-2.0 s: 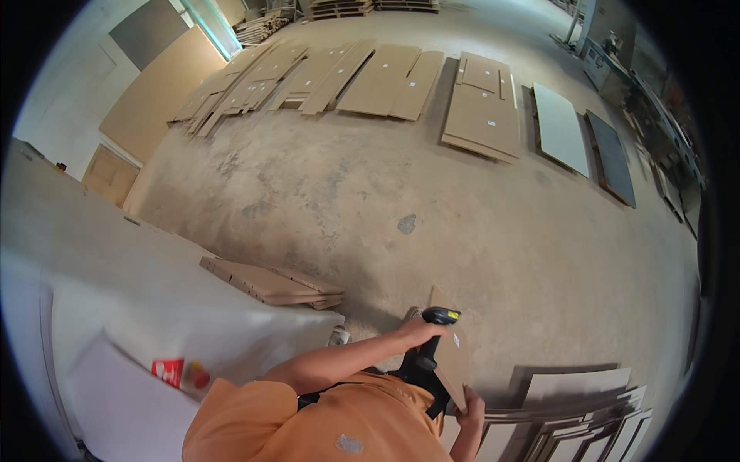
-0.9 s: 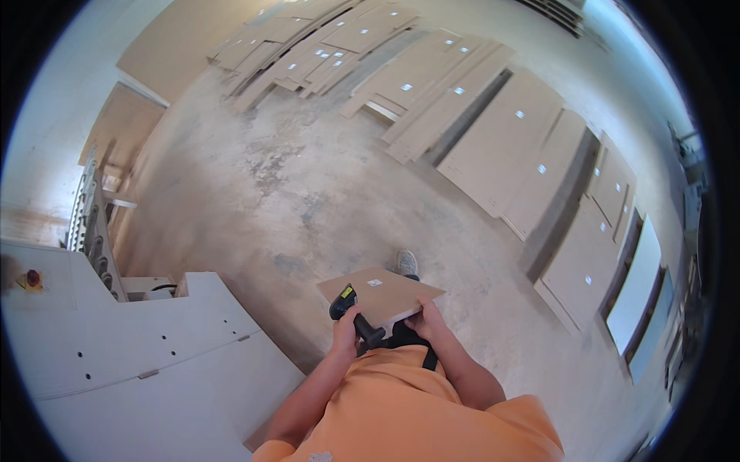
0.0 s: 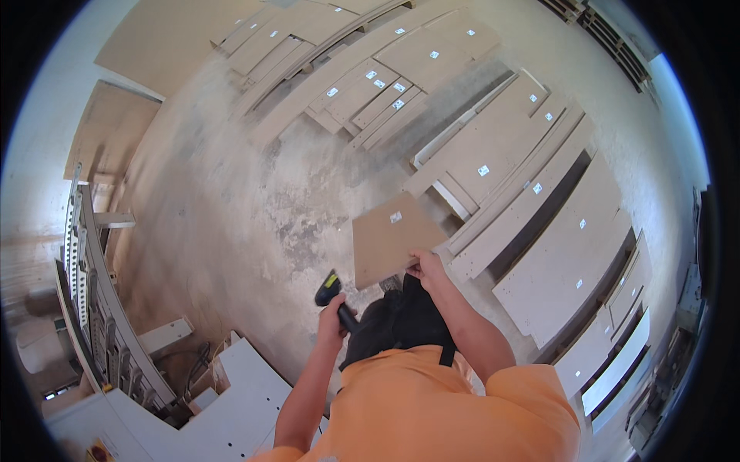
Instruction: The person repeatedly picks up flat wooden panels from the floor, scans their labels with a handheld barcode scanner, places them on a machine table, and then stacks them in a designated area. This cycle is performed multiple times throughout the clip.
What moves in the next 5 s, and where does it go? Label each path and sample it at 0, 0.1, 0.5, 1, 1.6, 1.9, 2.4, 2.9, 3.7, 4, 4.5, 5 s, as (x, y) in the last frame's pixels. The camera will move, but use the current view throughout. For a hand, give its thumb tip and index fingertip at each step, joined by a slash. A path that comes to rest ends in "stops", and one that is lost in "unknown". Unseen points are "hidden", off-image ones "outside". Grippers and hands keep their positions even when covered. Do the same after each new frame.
black handheld barcode scanner: (333, 296) (308, 287) (289, 306) (316, 315) (387, 453) outside outside outside outside outside outside outside
small labelled wooden panel: (393, 237) (387, 201) (377, 124) (380, 109) (380, 109) hidden hidden hidden hidden hidden hidden hidden
left hand: (341, 295)/(345, 305) (316, 286)/(320, 295) (296, 301)/(302, 312) (328, 311)/(330, 317) (389, 454)/(400, 454) outside outside outside outside outside outside outside
right hand: (411, 250)/(410, 249) (402, 214)/(401, 214) (373, 134)/(372, 135) (305, 228)/(309, 233) outside/(422, 460) outside outside outside outside outside outside outside

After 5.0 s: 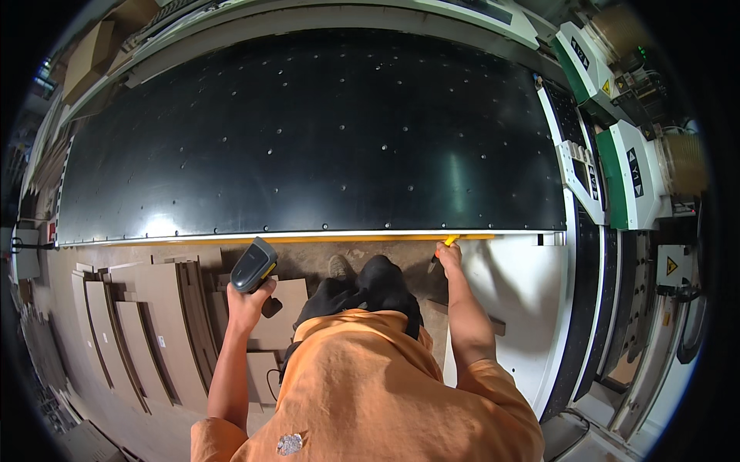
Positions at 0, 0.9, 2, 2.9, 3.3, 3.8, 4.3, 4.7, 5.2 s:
black handheld barcode scanner: (254, 271) (322, 199) (306, 99) (232, 182) (215, 297) (195, 330) (314, 335) (340, 324) (268, 330)
yellow air blow gun: (446, 245) (516, 247) hidden hidden hidden (463, 246) (463, 246) (463, 246) hidden
labelled wooden panel with hinge holes: hidden (579, 105) (477, 68) (394, 143) (355, 198) (382, 94) (391, 85) (391, 96) (367, 227)
left hand: (272, 283)/(268, 279) (338, 217)/(335, 206) (319, 103)/(312, 109) (244, 181)/(241, 188) (224, 289)/(228, 284) (215, 339)/(222, 320) (336, 345)/(325, 325) (366, 340)/(352, 314) (275, 325)/(285, 315)
right hand: (438, 243)/(440, 244) (501, 263)/(489, 262) (557, 230)/(561, 231) (506, 178)/(518, 164) (444, 266)/(440, 229) (511, 164)/(527, 136) (480, 53)/(492, 29) (477, 78)/(493, 39) (465, 295)/(455, 287)

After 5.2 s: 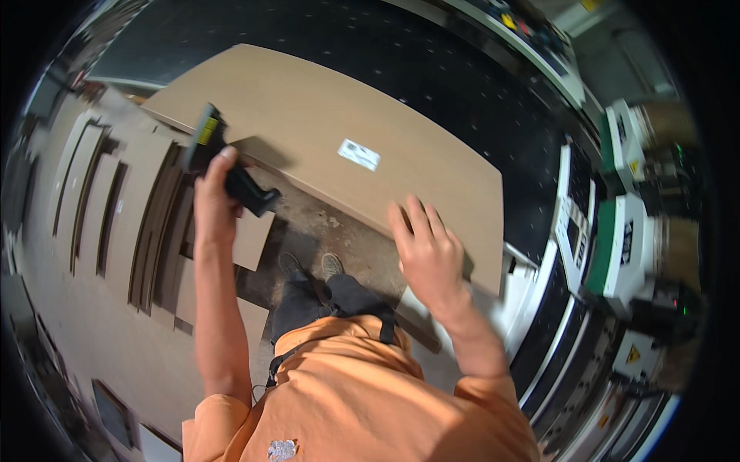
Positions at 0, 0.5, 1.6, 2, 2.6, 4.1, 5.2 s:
black handheld barcode scanner: (215, 152) (219, 229) outside outside outside outside outside
labelled wooden panel with hinge holes: (347, 150) (324, 193) (220, 427) (235, 446) outside outside outside
left hand: (224, 145)/(236, 154) (229, 229)/(234, 231) outside outside outside outside outside
right hand: (407, 225)/(400, 206) (461, 247)/(471, 242) (173, 429)/(167, 419) outside outside outside (288, 458)/(289, 456)

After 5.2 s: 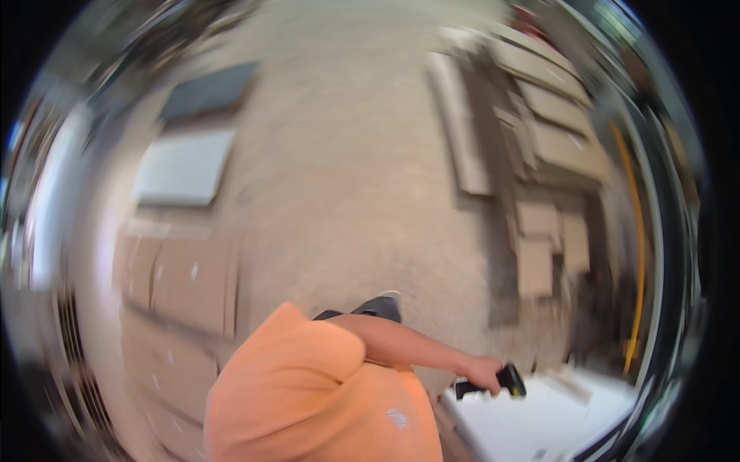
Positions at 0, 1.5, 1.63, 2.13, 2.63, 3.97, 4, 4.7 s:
black handheld barcode scanner: (504, 381) (526, 160) (525, 163) (507, 196) (457, 173) (661, 274) (662, 274) (674, 284)
long labelled wooden panel: (567, 150) (573, 156) (572, 155) (572, 164) (574, 177) (655, 299) (657, 297) (668, 293)
left hand: (493, 397)/(489, 390) (532, 165)/(527, 168) (532, 169)/(527, 171) (514, 201)/(509, 203) (462, 177)/(459, 187) (661, 280)/(659, 277) (661, 280)/(659, 277) (674, 287)/(670, 285)
right hand: (420, 389)/(416, 389) (574, 321)/(572, 323) (584, 295)/(582, 298) (598, 199)/(602, 196) (594, 216)/(595, 230) (635, 375)/(630, 383) (636, 373)/(633, 382) (646, 355)/(647, 362)

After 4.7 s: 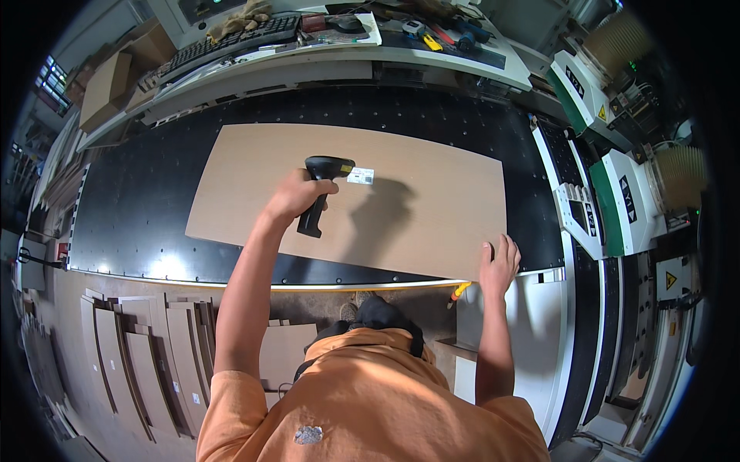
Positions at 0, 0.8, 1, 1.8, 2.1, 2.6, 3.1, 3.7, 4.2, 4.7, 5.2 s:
black handheld barcode scanner: (325, 177) (250, 227) (226, 246) (307, 163) (330, 152) (337, 153) (363, 150) (374, 181) (288, 362) (273, 419) (246, 406)
long labelled wooden panel: (353, 199) (382, 165) (396, 174) (460, 119) (471, 114) (475, 116) (454, 101) (442, 193) (442, 193) (442, 193) hidden
left hand: (334, 186)/(328, 190) (257, 232)/(259, 239) (233, 249)/(238, 258) (314, 161)/(316, 171) (341, 153)/(340, 163) (349, 154)/(346, 162) (376, 153)/(373, 157) (385, 193)/(382, 195) (302, 366)/(306, 367) (276, 415)/(284, 414) (246, 399)/(251, 397)
right hand: (488, 247)/(503, 236) (510, 217)/(522, 211) (443, 238)/(461, 218) (472, 183)/(504, 173) (488, 182)/(517, 174) (493, 181)/(522, 172) (499, 182)/(524, 171) (489, 180)/(505, 169) (341, 184)/(352, 162) (228, 267)/(216, 244) (187, 326)/(183, 313)

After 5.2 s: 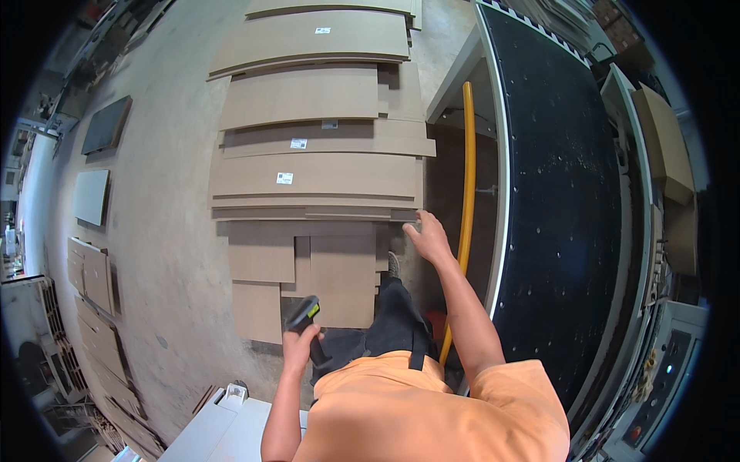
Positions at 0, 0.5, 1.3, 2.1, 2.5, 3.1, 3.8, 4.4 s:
black handheld barcode scanner: (304, 319) (298, 345) (315, 338) (310, 333) (349, 248) (277, 327) (243, 395) (161, 377)
narrow plain wooden panel: (301, 95) (301, 95) (291, 124) (301, 198) (301, 198) (301, 198) (301, 198) hidden
long labelled wooden panel: (312, 38) (312, 38) (312, 38) (312, 38) (333, 133) (302, 228) (275, 301) (198, 303)
left hand: (316, 326)/(316, 326) (309, 346)/(309, 351) (330, 339)/(326, 348) (323, 337)/(319, 343) (358, 255)/(353, 261) (286, 332)/(288, 327) (248, 400)/(252, 397) (161, 379)/(168, 382)
right hand: (407, 227)/(421, 213) (375, 138)/(390, 140) (336, 160)/(343, 164) (386, 226)/(394, 229) (419, 180)/(434, 188) (334, 335)/(345, 334) (291, 316)/(318, 311) (194, 306)/(213, 300)

